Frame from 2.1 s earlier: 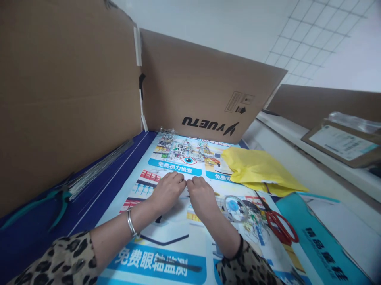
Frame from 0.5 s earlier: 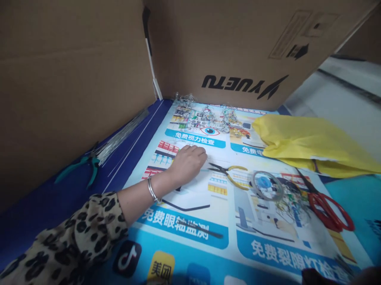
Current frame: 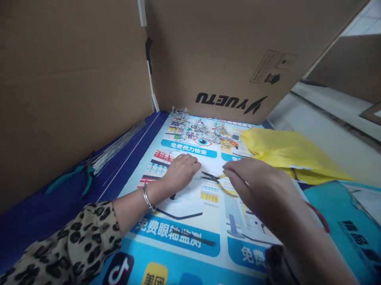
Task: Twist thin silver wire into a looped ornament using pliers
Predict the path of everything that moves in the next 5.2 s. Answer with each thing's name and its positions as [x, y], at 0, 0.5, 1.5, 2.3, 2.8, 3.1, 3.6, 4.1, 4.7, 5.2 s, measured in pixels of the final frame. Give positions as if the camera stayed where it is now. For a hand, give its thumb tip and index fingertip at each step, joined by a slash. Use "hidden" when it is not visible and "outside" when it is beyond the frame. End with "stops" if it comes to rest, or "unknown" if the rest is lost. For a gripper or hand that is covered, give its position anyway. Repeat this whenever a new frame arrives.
left hand: [195, 168]/[196, 170] [194, 168]/[194, 170] [195, 168]/[195, 170] [193, 168]/[196, 169] [193, 164]/[197, 166] [193, 163]/[198, 163] [195, 162]/[200, 162] [197, 162]/[198, 162] [201, 163]/[199, 163] [202, 164]/[200, 164]
right hand: [231, 180]/[230, 182] [205, 171]/[202, 171] [204, 169]/[203, 170] [206, 167]/[200, 167] [207, 167]/[199, 163] [207, 166]/[200, 162] [206, 165]/[201, 160] [205, 165]/[202, 159] stops

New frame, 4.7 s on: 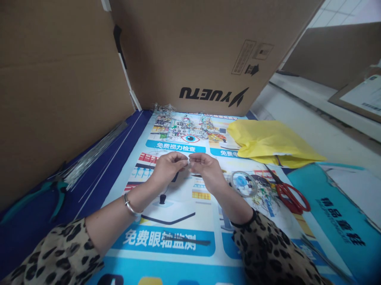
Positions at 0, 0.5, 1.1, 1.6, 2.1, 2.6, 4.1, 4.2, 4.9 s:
looped thin silver wire piece: [189, 160] [189, 161] [189, 161] [189, 161] [189, 164] [173, 160] [166, 158] stops
small bunch of short straight wires: [187, 241] [187, 241] [187, 241] [187, 241] [187, 241] [187, 241] [187, 241] [167, 237] [174, 226]
left hand: [188, 162]/[187, 161] [189, 162]/[187, 162] [190, 162]/[188, 162] [190, 162]/[187, 163] [193, 169]/[190, 167] [167, 165]/[168, 167] [156, 162]/[159, 155] [158, 163]/[161, 156] [178, 208]/[183, 211]
right hand: [190, 164]/[190, 157] [190, 163]/[190, 157] [190, 163]/[190, 157] [189, 163]/[190, 157] [190, 169]/[190, 162] [193, 184]/[191, 180] [166, 256]/[170, 220] [166, 264]/[171, 223] [185, 241]/[178, 233]

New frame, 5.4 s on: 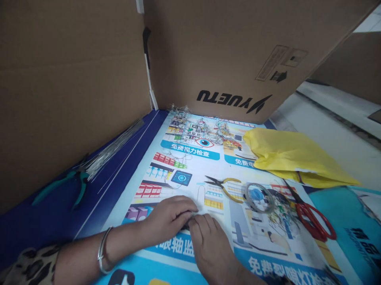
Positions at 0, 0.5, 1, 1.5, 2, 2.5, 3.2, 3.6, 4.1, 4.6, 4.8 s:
small bunch of short straight wires: [188, 224] [186, 229] [182, 232] [195, 236] [195, 236] [196, 236] [193, 230] [198, 227] [195, 227] stops
left hand: [193, 214]/[199, 215] [191, 217]/[198, 217] [190, 217]/[196, 217] [187, 207]/[194, 205] [187, 209]/[192, 207] [183, 236]/[194, 217] [181, 225]/[191, 223] [177, 220]/[181, 218] [175, 223]/[173, 225] [174, 220]/[175, 220] [175, 221]/[174, 219]
right hand: [199, 234]/[188, 226] [197, 227]/[190, 227] [191, 233]/[185, 233] [223, 190]/[219, 182] [222, 178]/[224, 168] [203, 257]/[202, 220] [203, 232]/[203, 234] [224, 223]/[224, 231] [221, 229]/[223, 236] [215, 224]/[210, 223] [213, 221]/[210, 224]

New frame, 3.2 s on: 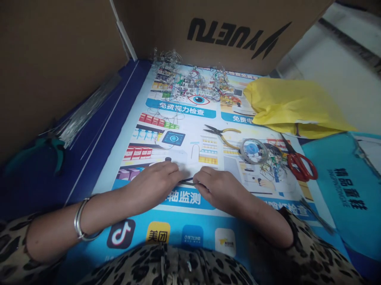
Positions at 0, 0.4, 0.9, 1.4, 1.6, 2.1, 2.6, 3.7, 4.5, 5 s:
bent thin silver wire strand: hidden hidden hidden hidden hidden [194, 160] [196, 139] [195, 143] stops
left hand: [175, 179]/[185, 178] [170, 176]/[175, 174] [169, 178]/[167, 181] [168, 176]/[169, 176] [168, 177]/[168, 175] [180, 165]/[187, 163] [185, 143]/[186, 146] [187, 149]/[187, 150] [184, 147]/[186, 149] [181, 146]/[186, 147]
right hand: [197, 183]/[197, 185] [218, 174]/[217, 181] [215, 179]/[217, 185] [209, 176]/[204, 175] [207, 174]/[204, 177] [200, 166]/[193, 165] [210, 143]/[202, 145] [201, 148]/[198, 148] [206, 145]/[198, 146] [205, 144]/[198, 146]

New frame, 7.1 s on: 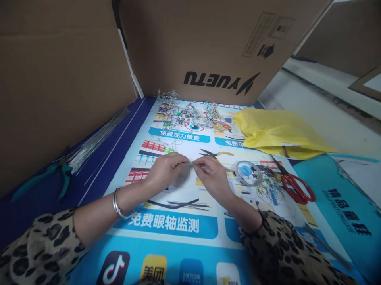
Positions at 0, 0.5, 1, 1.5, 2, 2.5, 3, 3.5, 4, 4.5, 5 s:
left hand: [183, 163]/[190, 164] [186, 163]/[190, 163] [187, 162]/[189, 161] [187, 162]/[188, 161] [189, 162]/[188, 161] stops
right hand: [197, 168]/[193, 165] [196, 167]/[193, 163] [196, 166]/[194, 162] [195, 166]/[194, 162] [194, 165]/[195, 160] [194, 163]/[195, 159] stops

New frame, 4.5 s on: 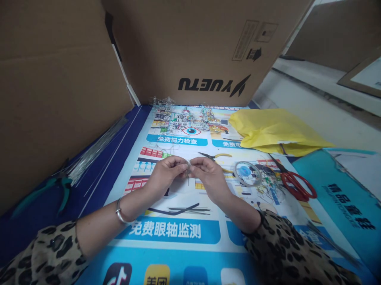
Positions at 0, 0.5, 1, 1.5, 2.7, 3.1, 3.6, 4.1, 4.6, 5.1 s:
bent thin silver wire strand: [189, 165] [189, 165] [190, 164] [191, 156] [189, 163] [189, 164] [189, 165] [188, 166] [191, 191] [192, 200]
left hand: [188, 165]/[187, 164] [189, 165]/[188, 164] [189, 166]/[187, 162] [186, 176]/[188, 175] [180, 199]/[185, 197] [184, 203]/[183, 209] [185, 203]/[186, 207] [182, 200]/[188, 204] [175, 201]/[180, 201] [180, 208]/[179, 211]
right hand: [191, 166]/[192, 163] [191, 166]/[192, 163] [193, 165]/[194, 163] [195, 161]/[196, 156] [196, 167]/[194, 165] [195, 168]/[193, 166] [195, 169]/[193, 167] [194, 169]/[192, 168] [198, 201]/[197, 203] [199, 206]/[201, 208]

